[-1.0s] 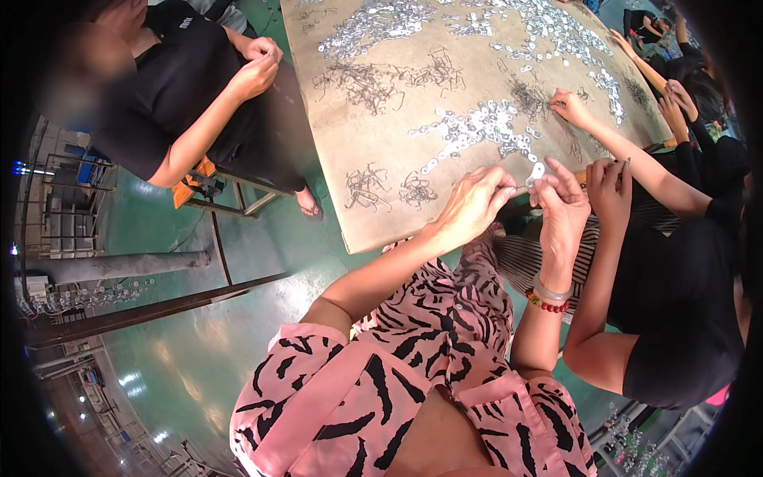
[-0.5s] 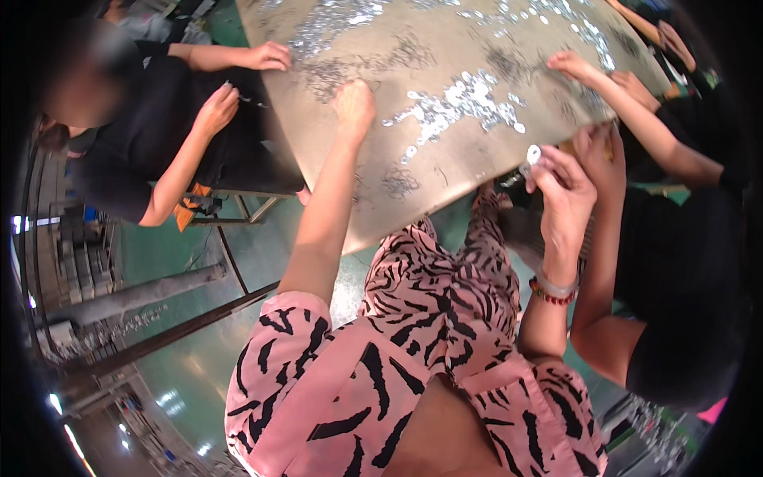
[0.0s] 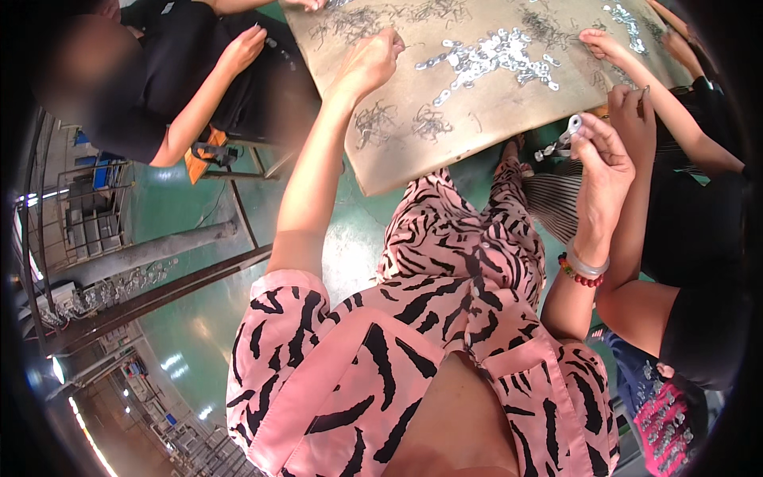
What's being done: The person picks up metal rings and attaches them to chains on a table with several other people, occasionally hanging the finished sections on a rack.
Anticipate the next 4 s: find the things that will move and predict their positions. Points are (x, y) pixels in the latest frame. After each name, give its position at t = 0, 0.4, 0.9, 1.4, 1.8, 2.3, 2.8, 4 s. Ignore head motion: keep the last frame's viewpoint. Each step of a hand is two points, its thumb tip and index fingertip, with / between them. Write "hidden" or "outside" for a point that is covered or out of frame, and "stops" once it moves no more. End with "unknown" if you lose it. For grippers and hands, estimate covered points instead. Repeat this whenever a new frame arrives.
chain of metal rings and wire hooks: (564, 138) (552, 143) (568, 143) (571, 140) (562, 138) (570, 129) (541, 139) (541, 144)
thin dark wire hook: hidden hidden hidden hidden hidden hidden (360, 17) (531, 138)
left hand: (395, 46)/(394, 44) (409, 107)/(414, 98) (412, 103)/(416, 88) (353, 117)/(360, 103) (380, 40)/(374, 38) (385, 29)/(382, 26) (354, 28)/(354, 24) (527, 150)/(524, 145)
right hand: (575, 136)/(579, 117) (575, 135)/(582, 115) (587, 139)/(595, 118) (591, 137)/(600, 115) (588, 132)/(597, 110) (581, 131)/(587, 109) (550, 144)/(555, 118) (550, 108)/(546, 93)

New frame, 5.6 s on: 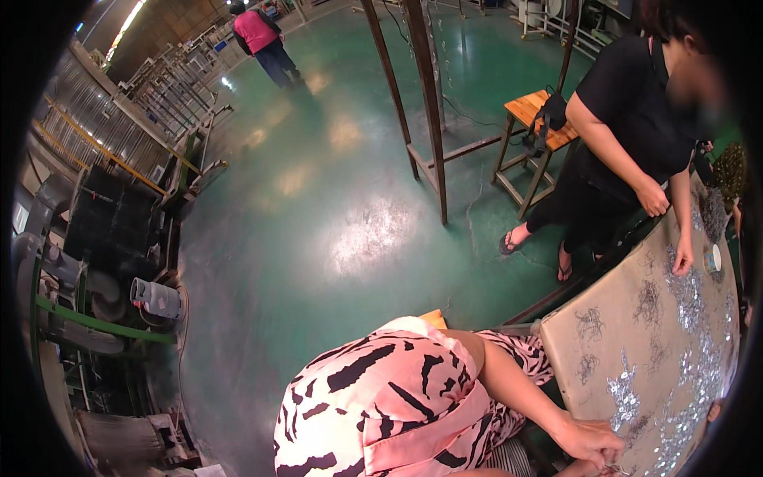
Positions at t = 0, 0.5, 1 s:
left hand: (596, 467)/(608, 460) (586, 471)/(615, 454) (599, 456)/(587, 459)
right hand: (613, 460)/(621, 459) outside (658, 461)/(670, 461)

